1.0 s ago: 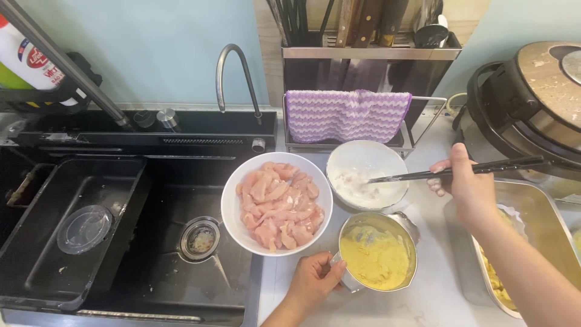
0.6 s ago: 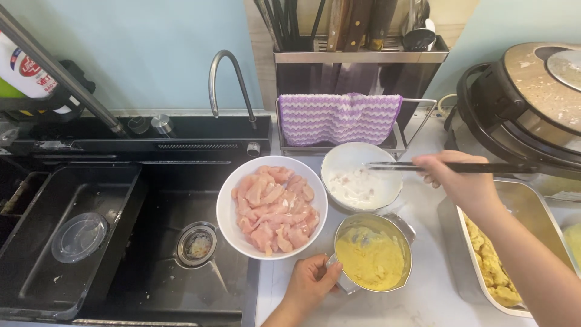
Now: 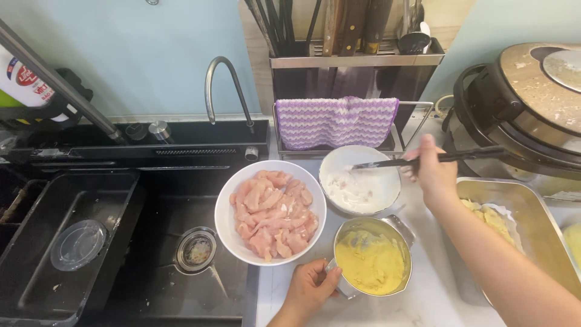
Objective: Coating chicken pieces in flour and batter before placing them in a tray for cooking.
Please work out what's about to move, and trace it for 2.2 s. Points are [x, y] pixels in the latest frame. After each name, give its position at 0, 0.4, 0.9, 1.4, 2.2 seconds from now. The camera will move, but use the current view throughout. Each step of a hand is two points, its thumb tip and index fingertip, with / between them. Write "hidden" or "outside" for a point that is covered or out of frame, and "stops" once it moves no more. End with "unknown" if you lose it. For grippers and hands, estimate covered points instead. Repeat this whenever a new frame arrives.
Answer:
black chopsticks: [427, 160] [443, 158] [415, 155] [456, 157] [483, 165]
flour-coated chicken piece: [349, 173] [357, 171] [347, 180] [360, 163] [376, 163]
right hand: [427, 139]/[412, 158] [424, 146]/[417, 158] [403, 138]/[391, 158] [464, 132]/[437, 152] [490, 139]/[460, 161]

